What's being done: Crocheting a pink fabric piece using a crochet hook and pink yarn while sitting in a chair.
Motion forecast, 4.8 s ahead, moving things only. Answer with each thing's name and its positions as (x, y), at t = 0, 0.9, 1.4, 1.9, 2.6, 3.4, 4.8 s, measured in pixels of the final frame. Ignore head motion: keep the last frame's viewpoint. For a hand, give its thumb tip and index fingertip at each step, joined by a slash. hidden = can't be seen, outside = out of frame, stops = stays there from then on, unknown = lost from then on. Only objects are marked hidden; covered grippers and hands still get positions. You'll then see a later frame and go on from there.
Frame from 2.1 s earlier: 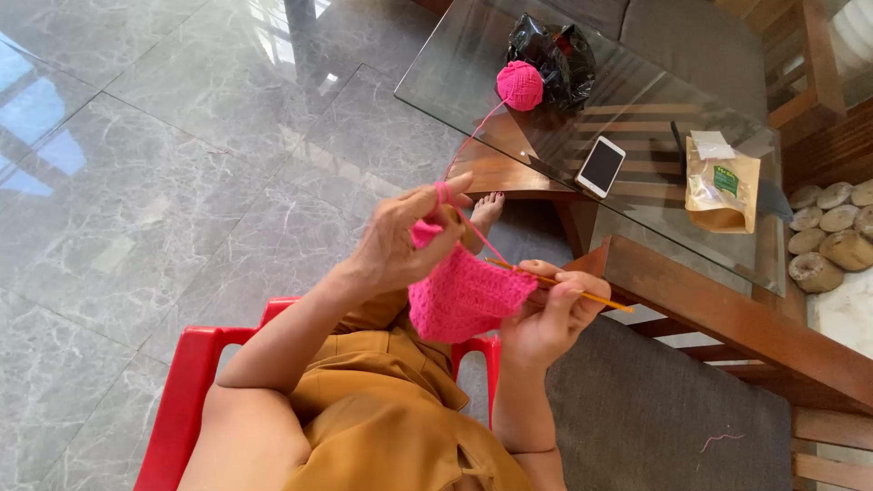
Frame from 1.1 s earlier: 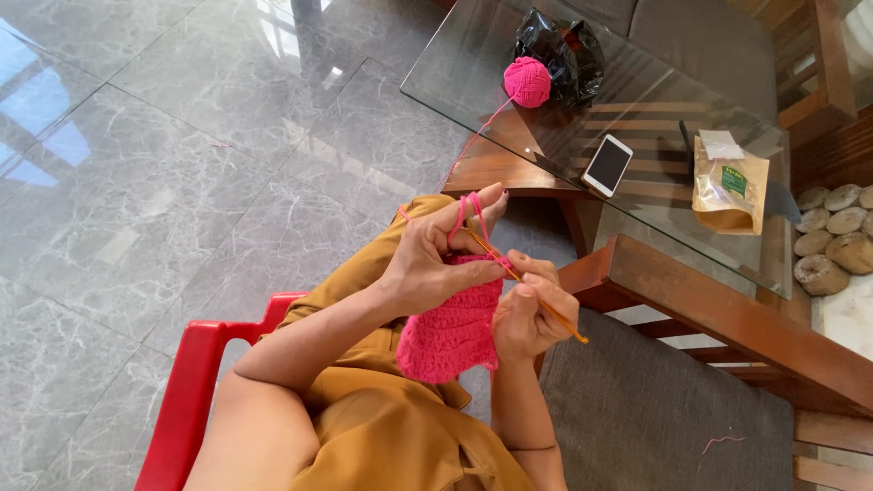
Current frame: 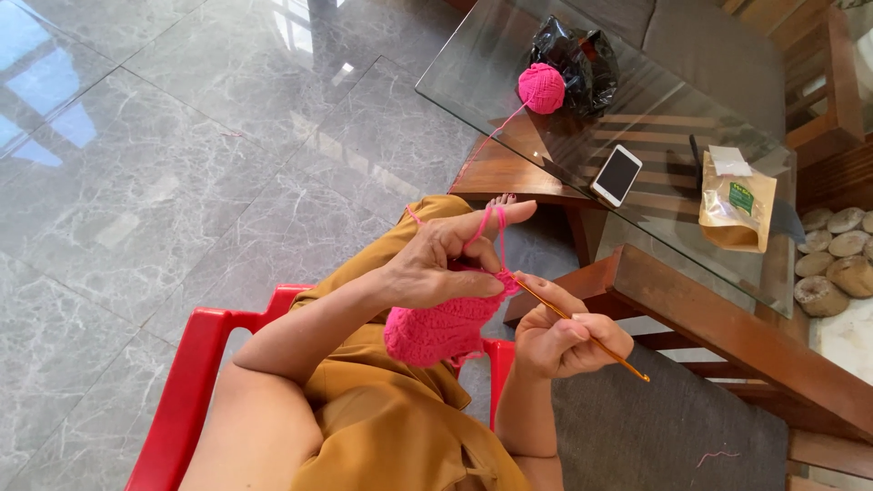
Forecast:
pink crocheted fabric piece: (439, 327) (433, 340) (443, 334) (476, 316) (468, 318) (451, 320) (465, 328)
orange crochet hook: (578, 325) (588, 319) (571, 284) (574, 276) (564, 276) (566, 314) (560, 268)
left hand: (498, 285)/(527, 206) (492, 300)/(545, 265) (499, 293)/(543, 241) (512, 267)/(516, 208) (520, 271)/(522, 229) (491, 260)/(518, 228) (512, 271)/(512, 234)
right hand: (586, 337)/(583, 327) (603, 329)/(598, 321) (593, 286)/(584, 283) (593, 284)/(589, 278) (575, 277)/(571, 274) (562, 320)/(562, 309) (579, 275)/(571, 270)

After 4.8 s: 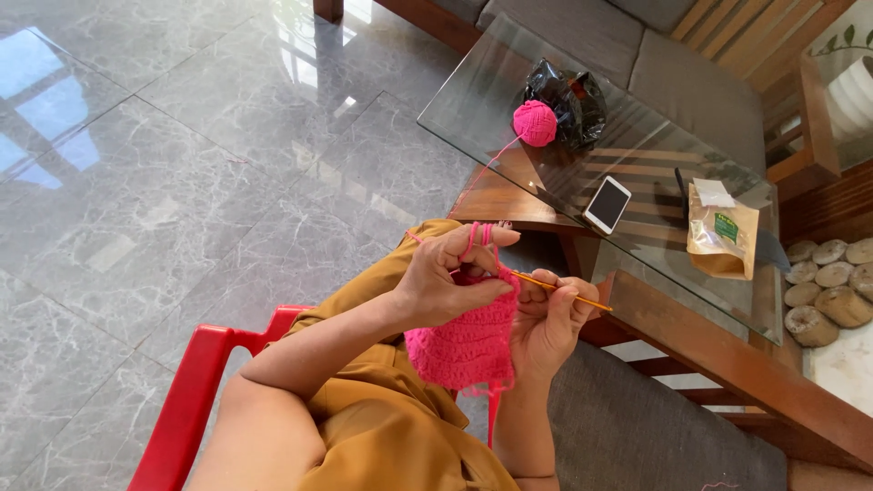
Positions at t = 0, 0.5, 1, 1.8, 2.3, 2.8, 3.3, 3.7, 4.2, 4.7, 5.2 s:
pink crocheted fabric piece: (467, 344) (468, 340) (459, 336) (465, 330) (466, 339) (478, 326) (481, 321) (471, 342) (462, 337) (453, 341) (451, 348)
orange crochet hook: (557, 289) (533, 293) (544, 289) (550, 293) (555, 298) (561, 300) (542, 308) (557, 300) (569, 310) (585, 327) (584, 332)
left hand: (512, 287)/(513, 252) (509, 294)/(516, 220) (510, 289)/(514, 220) (511, 282)/(518, 229) (520, 286)/(514, 218) (520, 283)/(498, 199) (525, 295)/(520, 224) (522, 304)/(525, 232) (517, 304)/(524, 231) (511, 302)/(526, 239) (506, 299)/(541, 254)
right hand: (575, 296)/(567, 292) (524, 293)/(530, 291) (545, 287)/(540, 284) (558, 295)/(555, 291) (557, 308)/(555, 302) (568, 312)/(569, 309) (535, 305)/(542, 304) (570, 312)/(563, 301) (586, 322)/(578, 312) (601, 339)/(594, 328) (594, 342)/(589, 330)

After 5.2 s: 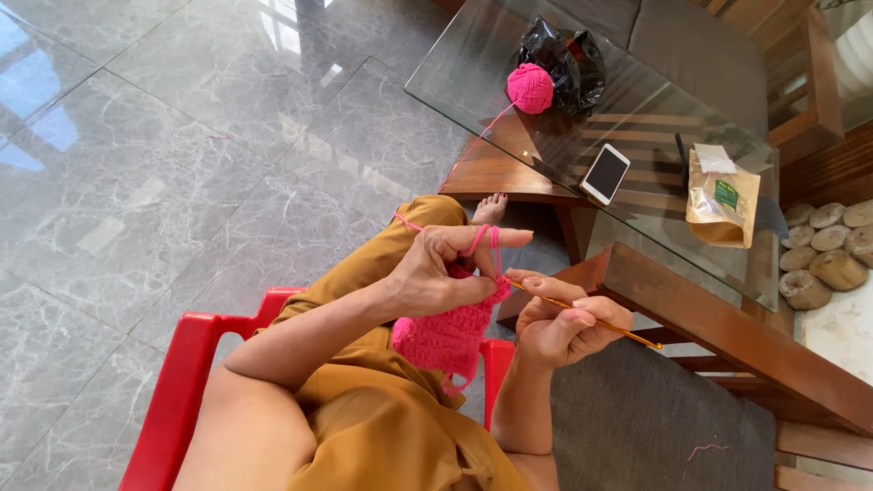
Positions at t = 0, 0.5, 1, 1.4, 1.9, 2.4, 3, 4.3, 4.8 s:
pink crocheted fabric piece: (443, 336) (441, 340) (460, 319) (461, 309) (464, 317) (468, 315) (467, 310) (415, 324) (411, 333)
orange crochet hook: (581, 312) (579, 296) (543, 273) (547, 267) (527, 286) (543, 290) (562, 302) (567, 300) (566, 323)
left hand: (500, 283)/(536, 235) (496, 295)/(532, 260) (510, 290)/(522, 220) (510, 274)/(516, 213) (517, 265)/(510, 202) (517, 283)/(521, 215) (511, 269)/(518, 223) (474, 296)/(479, 292) (475, 307)/(477, 278)
right hand: (592, 323)/(586, 310) (598, 302)/(585, 293) (564, 276)/(552, 271) (570, 270)/(558, 266) (513, 282)/(525, 278) (546, 304)/(545, 293) (565, 311)/(566, 301) (577, 297)/(570, 294) (564, 326)/(562, 319)

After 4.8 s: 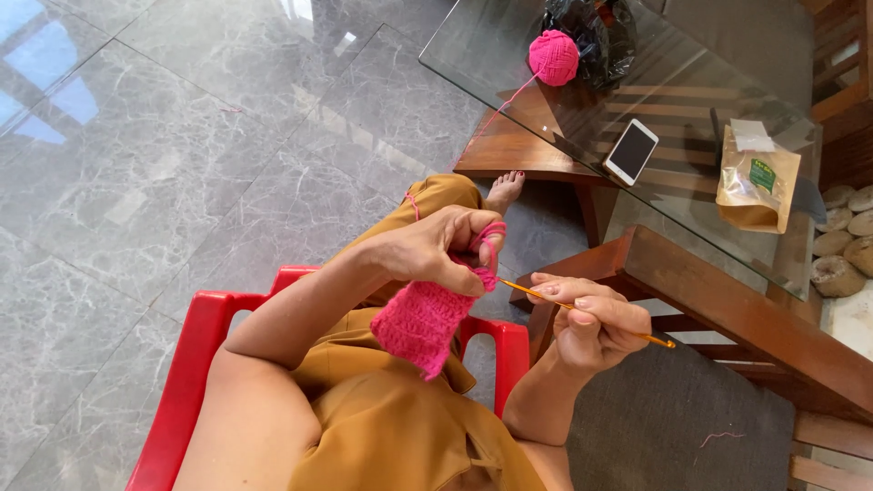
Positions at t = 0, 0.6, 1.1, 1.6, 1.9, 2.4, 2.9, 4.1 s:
pink crocheted fabric piece: (423, 321) (478, 288) (466, 294) (501, 272) (558, 313) (631, 360) (699, 426) (639, 277)
orange crochet hook: (587, 314) (540, 252) (533, 239) (586, 252) (678, 295) (797, 419) outside (744, 296)
left hand: (490, 295)/(493, 265) (525, 269)/(528, 217) (521, 244)/(509, 145) (471, 250)/(461, 243) (457, 243)/(473, 241) (422, 185)/(410, 198) (242, 9)/(230, 41) (526, 60)/(529, 54)
right hand: (584, 317)/(582, 309) (562, 252)/(553, 250) (543, 236)/(536, 238) (604, 246)/(599, 247) (708, 289)/(691, 288) (786, 406)/(824, 396) (835, 473)/outside (770, 291)/(764, 282)

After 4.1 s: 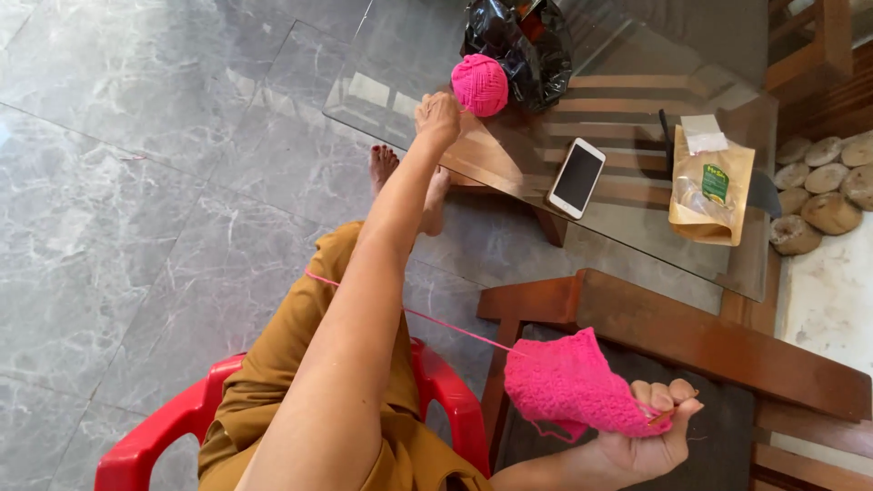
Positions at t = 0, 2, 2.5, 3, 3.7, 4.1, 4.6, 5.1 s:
pink crocheted fabric piece: (573, 387) (563, 351) (565, 337) (571, 320) (579, 329) (565, 340) (459, 297) (361, 294)
orange crochet hook: (671, 411) (672, 372) (667, 362) (671, 342) (684, 353) (682, 368) (537, 279) (449, 259)
ball of pink yarn: (479, 85) hidden (488, 111) (488, 106) (480, 105) (473, 89) (447, 100) (447, 100)
right hand: (695, 404)/(688, 398) (691, 369)/(680, 362) (687, 359)/(676, 353) (691, 340)/(681, 333) (706, 351)/(694, 343) (704, 365)/(692, 357) (550, 274)/(553, 278) (465, 251)/(459, 255)

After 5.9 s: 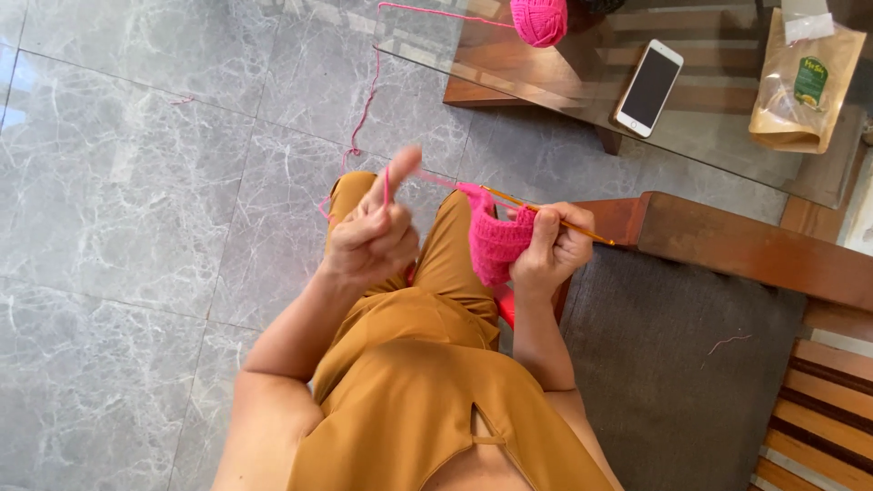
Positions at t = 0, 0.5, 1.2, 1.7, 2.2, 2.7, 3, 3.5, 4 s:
pink crocheted fabric piece: (496, 240) (497, 247) (477, 227) (485, 241) (476, 269) (390, 240) (386, 239) (461, 296) (475, 280)
orange crochet hook: (548, 215) (554, 246) (543, 238) (548, 227) (543, 211) (541, 230) (547, 245) (514, 278) (540, 279)
left hand: (397, 228)/(425, 186) (447, 213)/(466, 159) (507, 252)/(495, 189) (496, 245)/(480, 169) (504, 241)/(497, 173) (469, 260)/(485, 225) (468, 260)/(489, 229) (500, 254)/(493, 232) (501, 259)/(476, 162)
right hand: (538, 205)/(533, 212) (549, 236)/(538, 236) (548, 229)/(535, 229) (557, 222)/(539, 219) (575, 212)/(560, 211) (555, 224)/(545, 232) (546, 241)/(535, 254) (501, 285)/(513, 271) (533, 303)/(540, 282)

